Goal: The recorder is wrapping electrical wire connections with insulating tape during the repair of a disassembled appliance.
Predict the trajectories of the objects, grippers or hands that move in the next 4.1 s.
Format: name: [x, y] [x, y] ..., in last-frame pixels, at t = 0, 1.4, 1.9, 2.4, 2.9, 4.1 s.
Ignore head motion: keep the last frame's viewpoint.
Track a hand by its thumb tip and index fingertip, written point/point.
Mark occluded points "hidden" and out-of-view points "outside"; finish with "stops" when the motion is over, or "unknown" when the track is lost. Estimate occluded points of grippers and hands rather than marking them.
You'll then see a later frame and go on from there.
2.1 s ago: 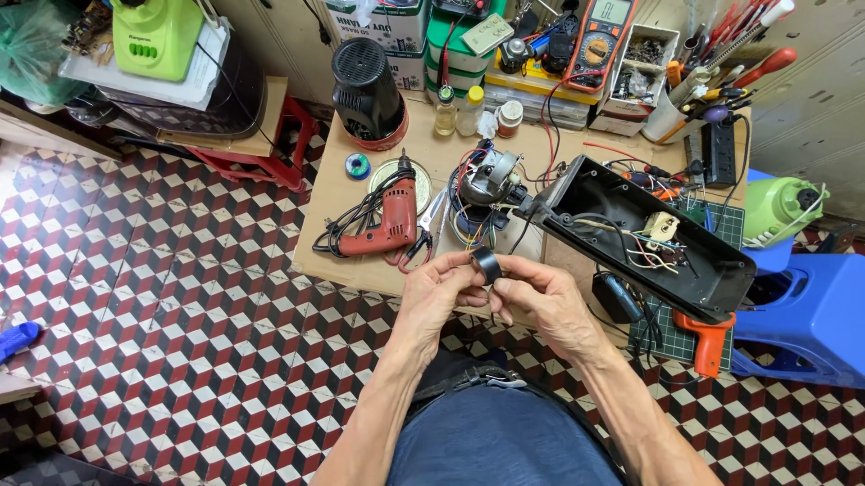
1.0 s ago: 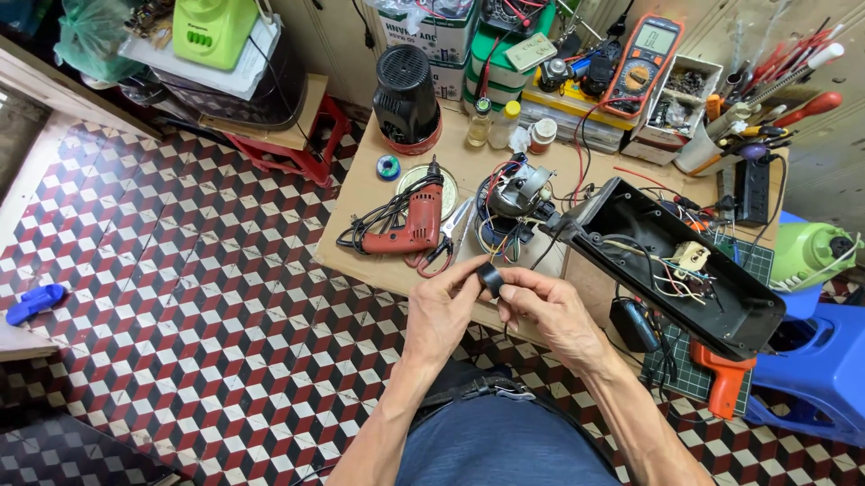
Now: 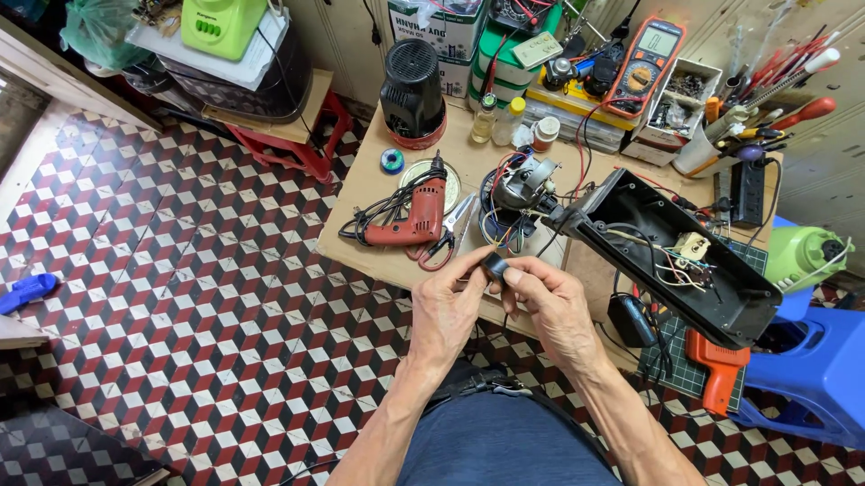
black insulating tape roll: [495, 266] [491, 265] [469, 280] [443, 349] [446, 352] [439, 340]
left hand: [483, 269]/[489, 246] [479, 266]/[490, 248] [459, 283]/[465, 265] [436, 361]/[431, 339] [437, 363]/[435, 339] [429, 350]/[426, 330]
right hand: [514, 274]/[496, 270] [507, 274]/[489, 270] [486, 285]/[475, 287] [460, 348]/[452, 351] [465, 357]/[454, 357] [454, 345]/[449, 347]

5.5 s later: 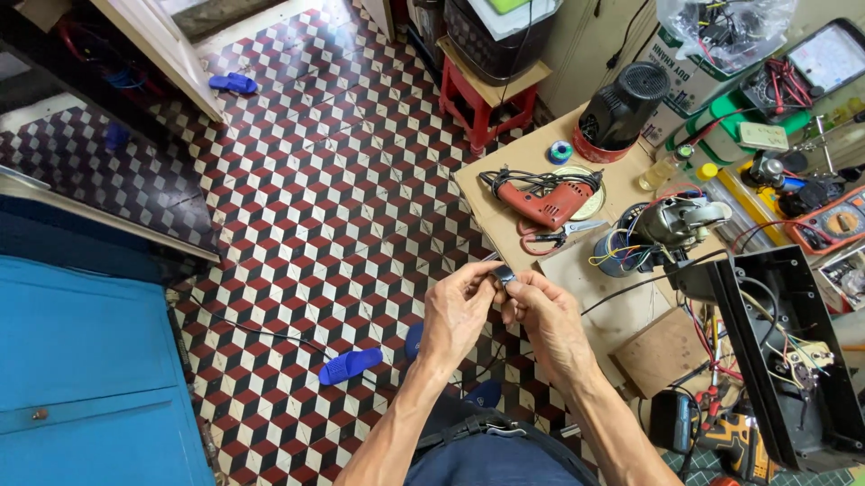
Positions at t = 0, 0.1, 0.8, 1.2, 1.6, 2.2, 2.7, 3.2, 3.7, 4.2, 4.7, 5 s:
black insulating tape roll: [503, 277] [502, 281] [489, 406] outside outside outside outside outside outside outside outside outside
left hand: [492, 279]/[501, 265] [491, 285]/[499, 271] [475, 409]/[484, 388] outside outside outside outside outside outside outside outside outside
right hand: [515, 287]/[506, 290] [514, 293]/[503, 294] [508, 415]/[490, 411] outside outside outside outside outside outside outside outside outside

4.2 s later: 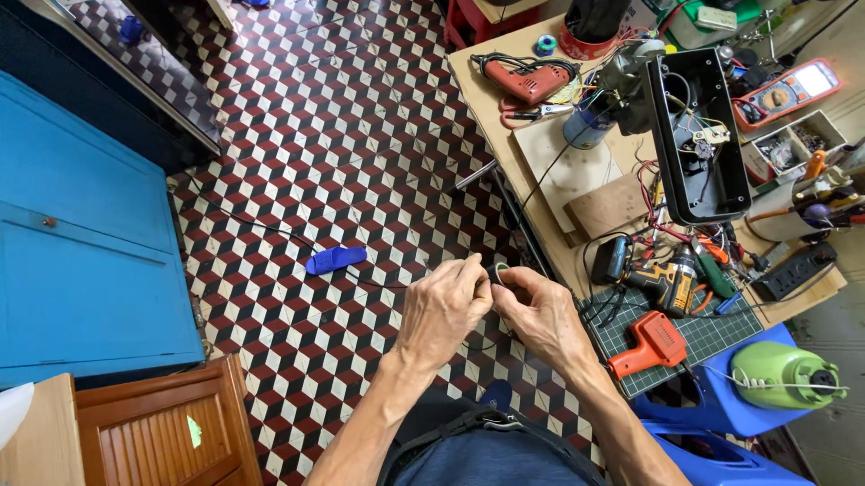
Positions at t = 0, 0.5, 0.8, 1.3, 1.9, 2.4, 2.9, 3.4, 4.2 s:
black insulating tape roll: [497, 275] [490, 270] [483, 266] [493, 272] [569, 301] [576, 309] [565, 306] [577, 291] [616, 241]
left hand: [485, 278]/[479, 266] [481, 277]/[479, 261] [471, 271]/[471, 266] [483, 270]/[476, 267] [555, 276]/[558, 273] [564, 276]/[582, 302] [557, 283]/[564, 290] [573, 279]/[574, 265] [617, 222]/[613, 195]
right hand: [497, 289]/[499, 277] [493, 281]/[487, 280] [481, 276]/[479, 276] [497, 284]/[490, 288] [578, 317]/[566, 319] [581, 325]/[570, 327] [567, 319]/[559, 317] [577, 303]/[568, 307] [621, 250]/[607, 259]

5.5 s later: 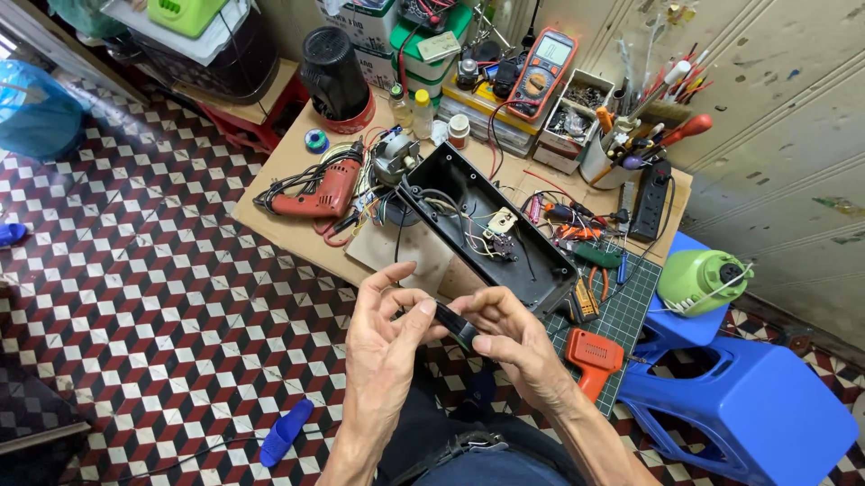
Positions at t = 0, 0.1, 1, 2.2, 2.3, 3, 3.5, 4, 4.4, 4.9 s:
black insulating tape roll: [465, 335] [476, 318] [493, 285] [490, 294] [493, 294] [520, 283] [419, 269] [414, 280] [401, 281] [347, 247]
left hand: [428, 302]/[409, 266] [439, 296]/[422, 260] [457, 278]/[469, 273] [470, 278]/[480, 283] [468, 277]/[476, 283] [432, 144]/[437, 134] [345, 122]/[355, 143] [334, 184]/[344, 186] [328, 171]/[334, 168] [350, 162]/[359, 151]
right hand: [479, 340]/[469, 305] [480, 330]/[460, 285] [502, 282]/[496, 281] [501, 301]/[491, 296] [504, 302]/[496, 298] [532, 256]/[530, 250] [425, 251]/[424, 248] [423, 257]/[421, 253] [407, 257]/[406, 256] [366, 229]/[368, 227]

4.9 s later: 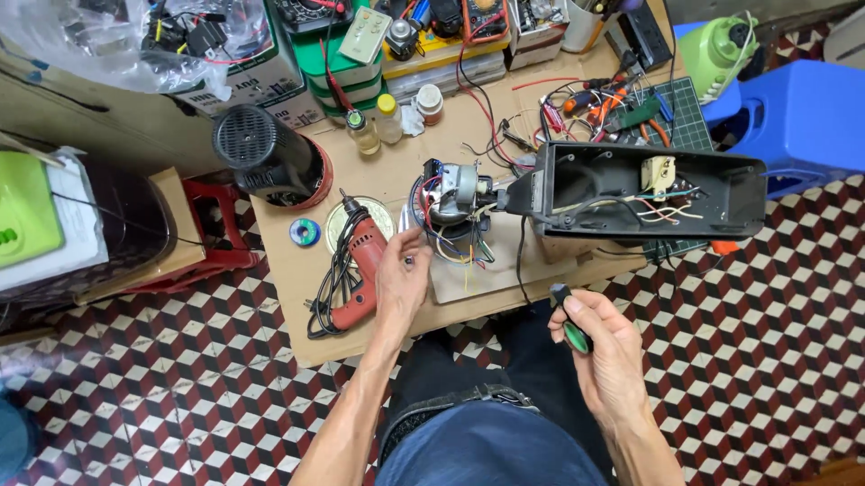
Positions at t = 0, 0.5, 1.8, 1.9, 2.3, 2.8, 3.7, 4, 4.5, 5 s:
black insulating tape roll: [576, 335] [531, 330] [533, 330] [537, 332] [537, 333] [507, 267] [501, 255] [501, 250] [493, 242] [503, 240]
left hand: [428, 250]/[417, 230] [422, 240]/[419, 239] [428, 239]/[424, 229] [423, 244]/[402, 219] [486, 242]/[461, 227] [484, 246]/[465, 220] [473, 218]/[477, 235] [471, 215]/[471, 222] [479, 210]/[479, 219] [482, 216]/[479, 222]
right hand: [573, 303]/[563, 298] [528, 300]/[521, 297] [531, 298]/[525, 295] [537, 302]/[527, 297] [536, 304]/[529, 297] [512, 268]/[507, 263] [503, 234]/[497, 232] [499, 227]/[493, 225] [487, 216]/[481, 220] [486, 221]/[484, 224]

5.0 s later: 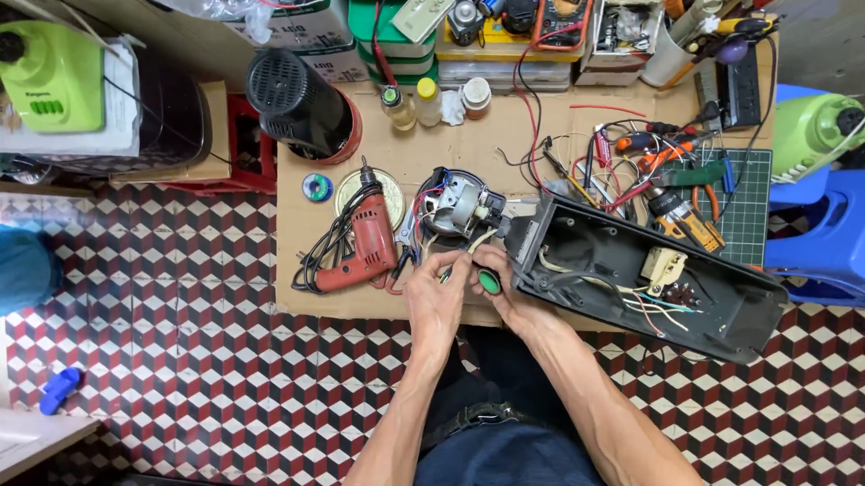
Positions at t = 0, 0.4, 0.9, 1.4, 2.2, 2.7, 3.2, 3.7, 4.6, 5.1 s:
black insulating tape roll: [488, 281] [496, 280] [496, 282] [499, 285] [500, 282] [495, 275] [472, 251] [463, 251] [481, 268] [469, 269]
left hand: [466, 257]/[466, 259] [468, 257]/[462, 260] [466, 257]/[453, 251] [469, 260]/[467, 248] [467, 267]/[469, 249] [468, 269]/[471, 251] [465, 275]/[470, 253] [470, 275]/[465, 259] [465, 254]/[460, 245] [454, 250]/[454, 245]
right hand: [479, 256]/[477, 257] [485, 254]/[476, 253] [486, 256]/[478, 252] [486, 256]/[474, 259] [501, 257]/[492, 253] [505, 257]/[509, 248] [496, 252]/[481, 252] [493, 279]/[488, 250] [470, 278]/[481, 272] [481, 264]/[468, 254]

